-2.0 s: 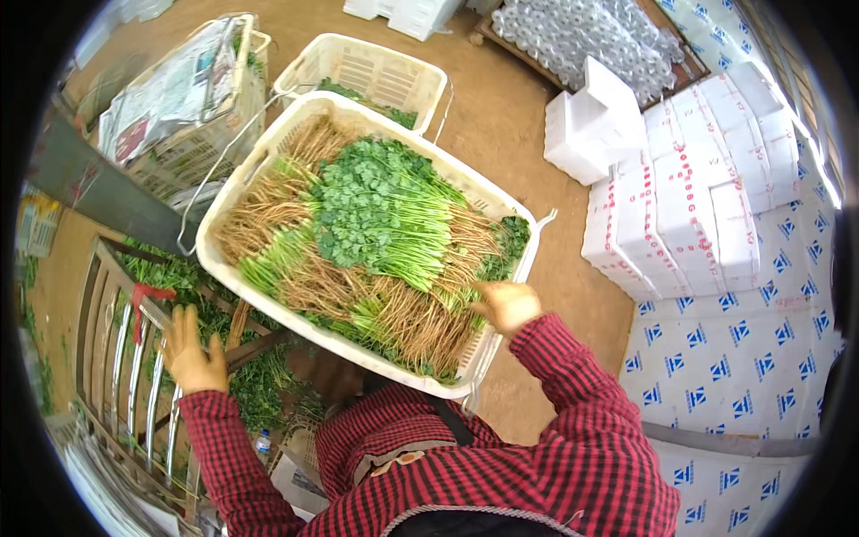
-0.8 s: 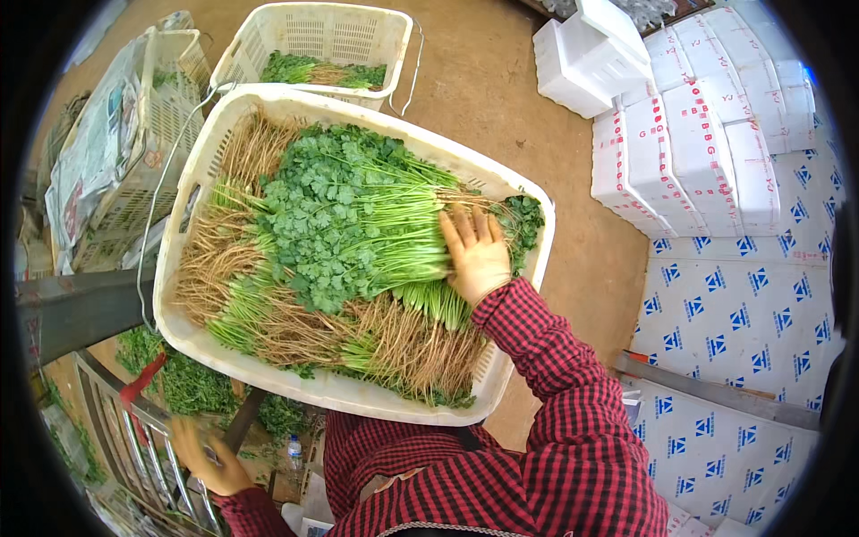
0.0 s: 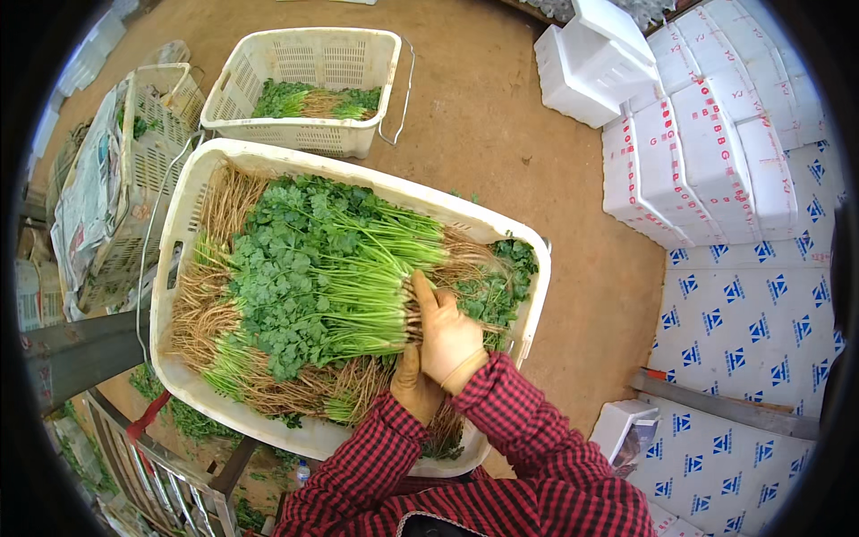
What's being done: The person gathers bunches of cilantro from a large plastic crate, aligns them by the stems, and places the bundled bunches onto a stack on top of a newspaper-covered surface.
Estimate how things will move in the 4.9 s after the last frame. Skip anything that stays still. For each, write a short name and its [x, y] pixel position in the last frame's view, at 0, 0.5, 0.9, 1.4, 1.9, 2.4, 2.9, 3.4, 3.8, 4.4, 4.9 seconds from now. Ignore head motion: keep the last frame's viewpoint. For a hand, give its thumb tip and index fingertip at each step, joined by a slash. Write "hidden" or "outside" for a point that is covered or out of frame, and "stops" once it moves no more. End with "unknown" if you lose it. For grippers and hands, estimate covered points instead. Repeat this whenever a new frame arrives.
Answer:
large cilantro bunch with roots: [349, 302] [346, 306] [351, 305] [339, 284] [325, 272] [299, 306] [230, 358] [126, 445] [152, 470] [177, 458] [181, 449]
left hand: [406, 344]/[439, 314] [410, 327]/[425, 306] [410, 331]/[429, 309] [352, 348]/[385, 330] [331, 349]/[351, 336] [266, 410]/[308, 367] [204, 520]/[216, 499] outside [221, 526]/[211, 512] [220, 515]/[217, 504] [229, 512]/[217, 495]
right hand: [425, 331]/[427, 268] [436, 328]/[441, 288] [454, 296]/[446, 277] [381, 384]/[387, 342] [391, 262]/[403, 228] [392, 263]/[401, 233] [391, 263]/[398, 236] [289, 367]/[284, 323] [174, 518]/[170, 485] [194, 500]/[202, 481] [205, 503]/[201, 481]

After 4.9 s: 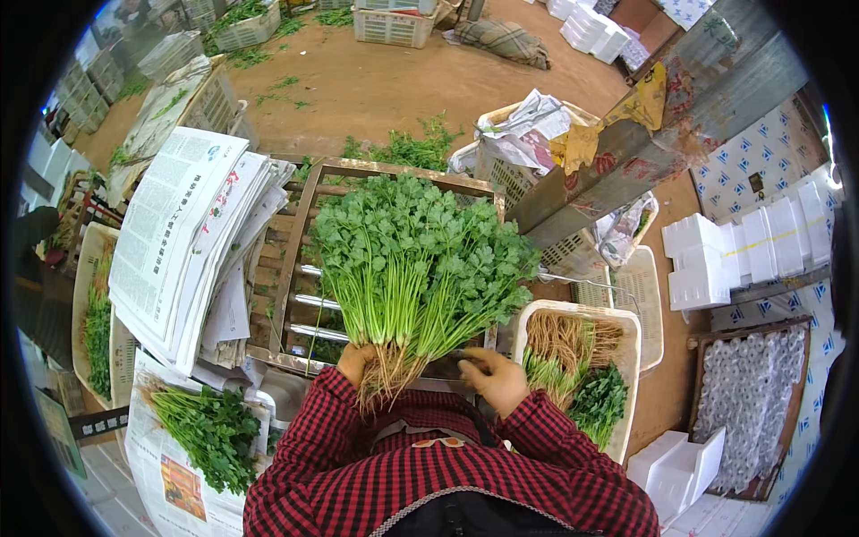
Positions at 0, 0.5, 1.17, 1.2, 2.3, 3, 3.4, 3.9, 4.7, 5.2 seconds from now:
left hand: [378, 351]/[389, 335] [371, 337]/[380, 319] [389, 387]/[380, 352] [389, 389]/[381, 354] [363, 321]/[372, 308] [377, 296]/[371, 287] [269, 259]/[278, 259] [382, 312]/[377, 313] [318, 351]/[326, 352] [368, 363]/[364, 337]
right hand: [460, 366]/[463, 353] [398, 350]/[352, 355] [387, 369]/[352, 363] [386, 368]/[352, 363] [374, 375]/[363, 364] [377, 376]/[366, 367] [375, 372]/[363, 360] [380, 379]/[366, 368] [380, 391]/[389, 316] [400, 387]/[374, 339]

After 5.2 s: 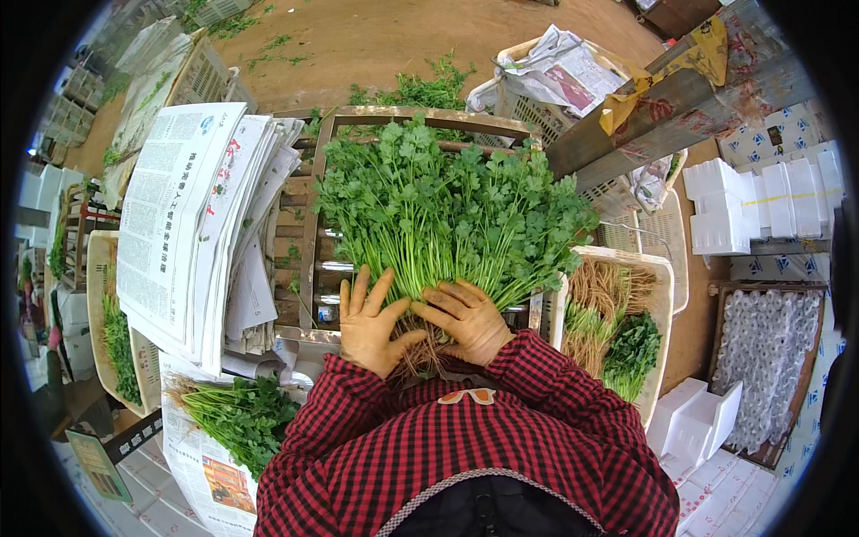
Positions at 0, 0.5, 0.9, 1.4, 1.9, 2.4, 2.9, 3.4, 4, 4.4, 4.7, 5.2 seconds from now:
large cilantro bunch with roots: [436, 242] [433, 236] [455, 236] [446, 227] [452, 236] [468, 233] [420, 235] [433, 239] [415, 239] [412, 229] stops
left hand: [410, 328]/[404, 302] [360, 314]/[348, 294] [395, 311]/[391, 311] [383, 313]/[382, 303] [370, 301]/[371, 284] [280, 336]/[281, 310] [286, 334]/[286, 315] [351, 222]/[330, 180] [350, 257]/[334, 230] [310, 263]/[292, 231] [366, 257]/[349, 214] [427, 259]/[408, 219]
right hand: [443, 349]/[415, 303] [434, 351]/[409, 303] [435, 343]/[411, 296] [422, 333]/[386, 318] [408, 301]/[398, 283] [564, 118]/[541, 102] [446, 131]/[456, 140] [494, 249]/[524, 220] [465, 253]/[495, 219] [422, 249]/[426, 217] [467, 173]/[461, 183] [485, 157]/[477, 160]

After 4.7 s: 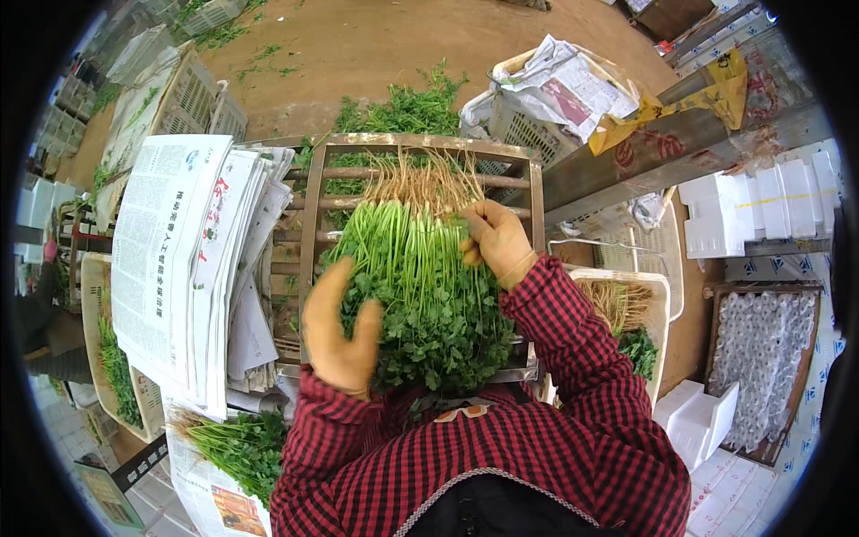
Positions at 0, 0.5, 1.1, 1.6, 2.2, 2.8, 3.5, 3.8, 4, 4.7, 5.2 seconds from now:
large cilantro bunch with roots: [416, 275] [416, 269] [413, 271] [415, 272] [417, 267] [410, 262] [419, 256] stops
left hand: [366, 304]/[346, 262] [425, 294]/[405, 255] [429, 289]/[409, 252] [413, 288]/[400, 252] [388, 283]/[388, 271] [373, 281]/[362, 249] [396, 278]/[392, 244] [424, 253]/[420, 214] [437, 266]/[433, 218] [430, 274]/[440, 241] [476, 310]/[481, 276]
right hand: [466, 208]/[459, 218] [484, 193]/[475, 192] [448, 207]/[453, 213] [460, 205]/[450, 208] [465, 209]/[461, 215] [430, 235]/[435, 236] [444, 245]/[447, 244] [448, 255]/[450, 250] [460, 290]/[462, 287] [470, 228]/[466, 198] [493, 179]/[489, 180]

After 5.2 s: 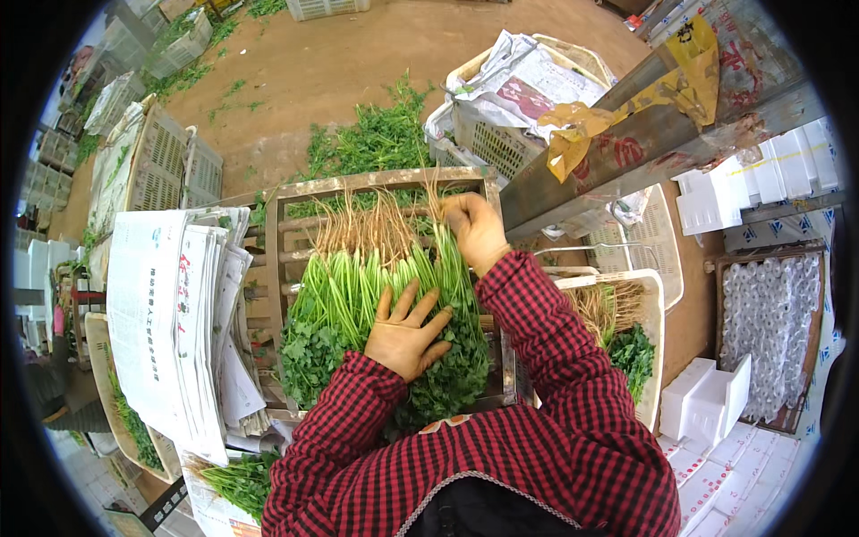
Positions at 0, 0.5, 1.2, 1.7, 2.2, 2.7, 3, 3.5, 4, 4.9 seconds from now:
large cilantro bunch with roots: [383, 302] [381, 305] [383, 305] [385, 303] [382, 303] [386, 301] [399, 309] stops
thin cilantro sprig: hidden hidden hidden [461, 287] [519, 292] hidden hidden hidden hidden hidden
left hand: [445, 345]/[447, 310] [446, 345]/[448, 312] [446, 342]/[449, 308] [453, 290]/[458, 253] [456, 301]/[464, 270] [457, 307]/[459, 278] [424, 329]/[421, 307] [435, 337]/[423, 298] [391, 334]/[394, 308] [400, 330]/[402, 302]
right hand: [448, 209]/[446, 209] [445, 201]/[445, 198] [432, 255]/[452, 240] [461, 281]/[462, 284] [500, 212]/[492, 193] [454, 235]/[466, 204] [483, 243]/[474, 222] [424, 268]/[429, 228] [448, 266]/[451, 230] [445, 264]/[435, 249]

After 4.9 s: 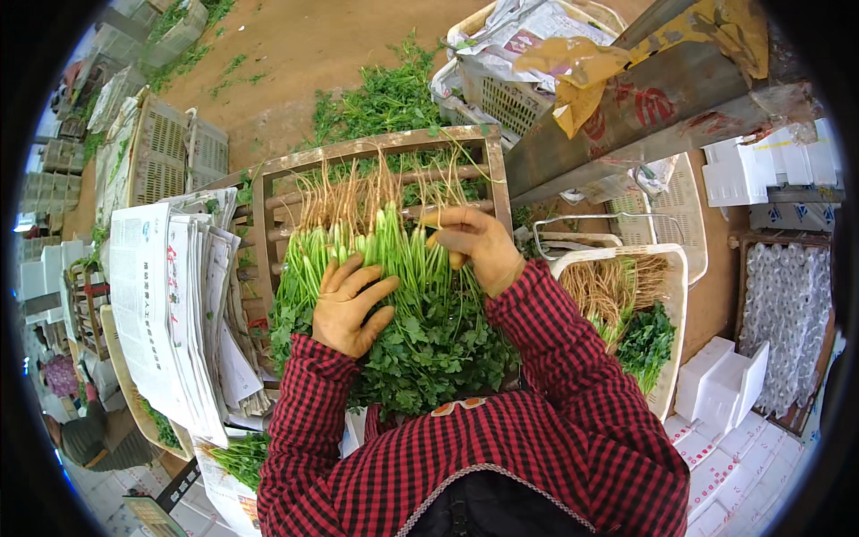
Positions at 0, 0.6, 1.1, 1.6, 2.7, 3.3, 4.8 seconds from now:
large cilantro bunch with roots: [389, 289] [389, 287] [392, 292] [389, 292] [375, 290] [369, 294] [371, 285]
thin cilantro sprig: hidden [453, 311] [497, 128] hidden hidden hidden hidden
left hand: [390, 309]/[392, 279] [440, 299]/[440, 254] [435, 289]/[441, 241] [419, 283]/[430, 234] [354, 315]/[340, 268] [353, 319]/[332, 275] [396, 320]/[369, 285]
right hand: [439, 236]/[429, 219] [483, 305]/[472, 297] [521, 150]/[524, 95] [465, 262]/[452, 218] [412, 282]/[404, 246] [373, 283]/[359, 246] [373, 173]/[369, 170]

